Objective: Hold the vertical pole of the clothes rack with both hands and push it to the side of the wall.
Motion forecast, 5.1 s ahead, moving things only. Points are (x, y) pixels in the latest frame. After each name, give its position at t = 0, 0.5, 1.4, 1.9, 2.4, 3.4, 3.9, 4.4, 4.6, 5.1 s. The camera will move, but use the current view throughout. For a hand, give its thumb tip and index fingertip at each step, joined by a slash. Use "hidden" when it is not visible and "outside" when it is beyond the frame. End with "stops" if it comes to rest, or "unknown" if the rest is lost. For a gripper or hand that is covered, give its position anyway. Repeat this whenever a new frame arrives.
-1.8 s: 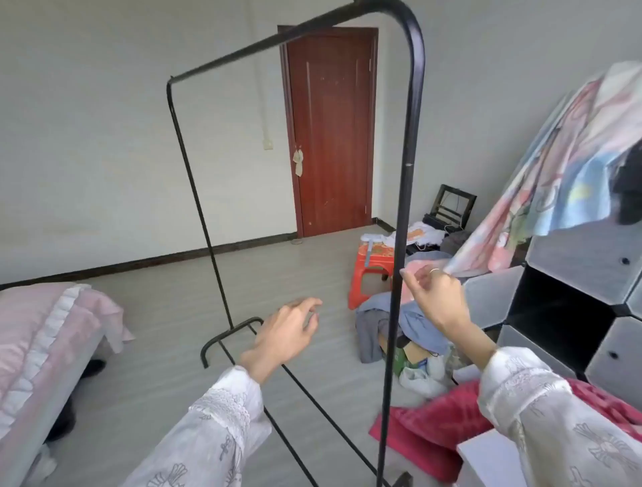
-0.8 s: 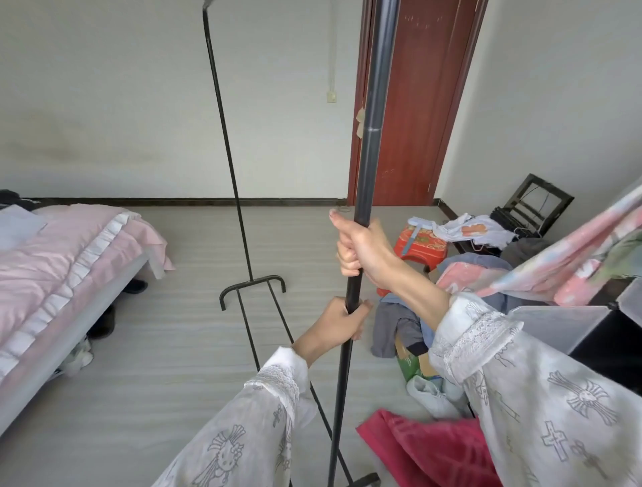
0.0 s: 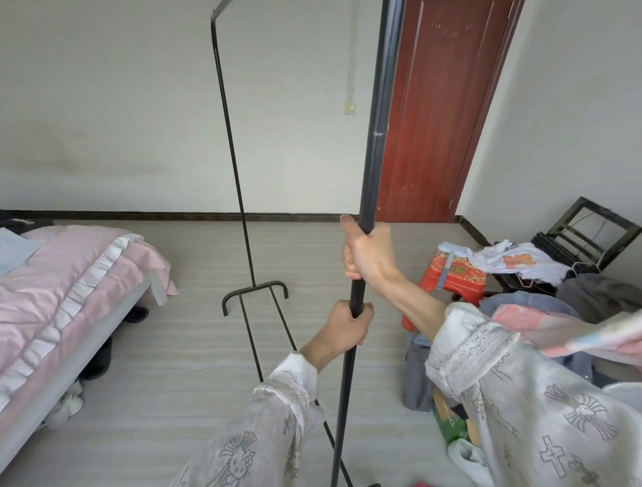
black metal clothes rack: (358, 290) (328, 221) (287, 164) (278, 148) (281, 137) (284, 121) (301, 116) (314, 113) (317, 111) (322, 108)
left hand: (370, 304)/(361, 322) (336, 245)/(331, 252) (294, 184)/(291, 187) (282, 166)/(281, 169) (283, 153)/(283, 155) (284, 135)/(285, 136) (300, 130)/(301, 131) (313, 125)/(314, 126) (316, 123)/(317, 123) (318, 120)/(320, 121)
right hand: (342, 218)/(361, 241) (314, 183)/(326, 184) (276, 142)/(284, 141) (266, 130)/(275, 129) (269, 122)/(277, 120) (274, 110)/(280, 109) (291, 107)/(297, 105) (306, 104)/(311, 103) (309, 103)/(315, 101) (313, 100)/(319, 99)

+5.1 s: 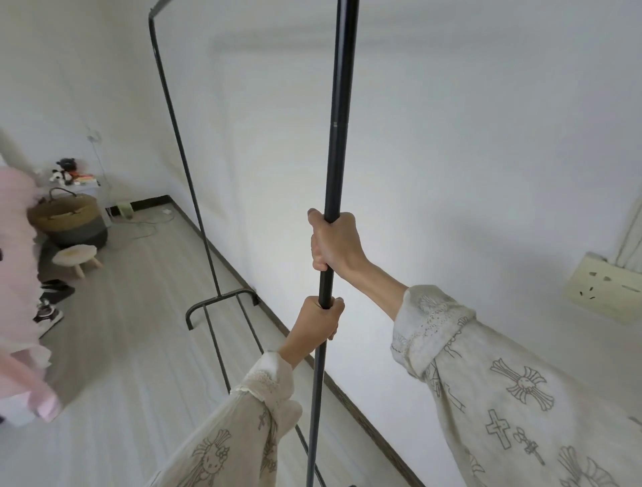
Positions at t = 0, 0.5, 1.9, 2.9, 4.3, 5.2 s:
black metal clothes rack: (326, 283) (380, 269) (411, 251) (329, 218) (226, 161) (197, 146)
left hand: (339, 302)/(328, 317) (363, 283)/(359, 302) (381, 284)/(378, 276) (318, 249)/(314, 242) (229, 186)/(226, 183) (201, 169)/(200, 168)
right hand: (312, 221)/(333, 227) (336, 211)/(362, 218) (379, 232)/(372, 231) (309, 208)/(309, 204) (216, 156)/(218, 157) (190, 143)/(191, 143)

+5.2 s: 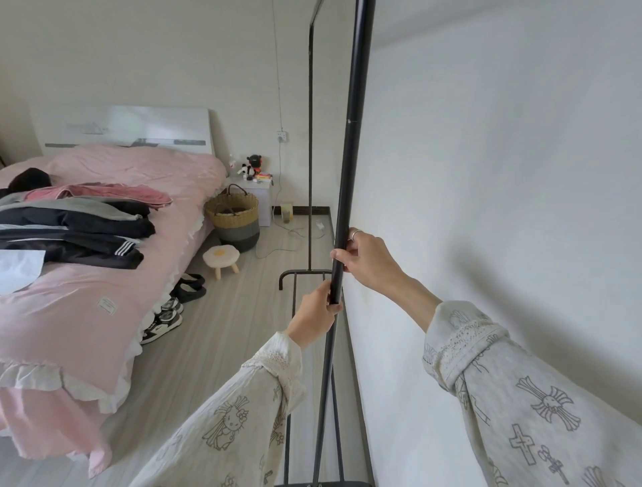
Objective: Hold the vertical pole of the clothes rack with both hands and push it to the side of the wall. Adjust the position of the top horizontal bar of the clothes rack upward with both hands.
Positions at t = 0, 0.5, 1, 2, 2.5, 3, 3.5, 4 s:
black metal clothes rack: (337, 277) (331, 238) (333, 235) (305, 236) (305, 236) (305, 236) outside outside
left hand: (338, 302)/(339, 295) (333, 267)/(338, 259) (335, 263)/(335, 252) (162, 248)/(177, 250) (191, 181)/(201, 185) (257, 106)/(265, 107) (302, 21)/(307, 5) (328, 1)/(337, 7)
right hand: (331, 250)/(335, 245) (329, 220)/(333, 217) (329, 217)/(332, 217) (214, 235)/(217, 246) (235, 176)/(243, 185) (289, 87)/(293, 90) (320, 2)/outside outside

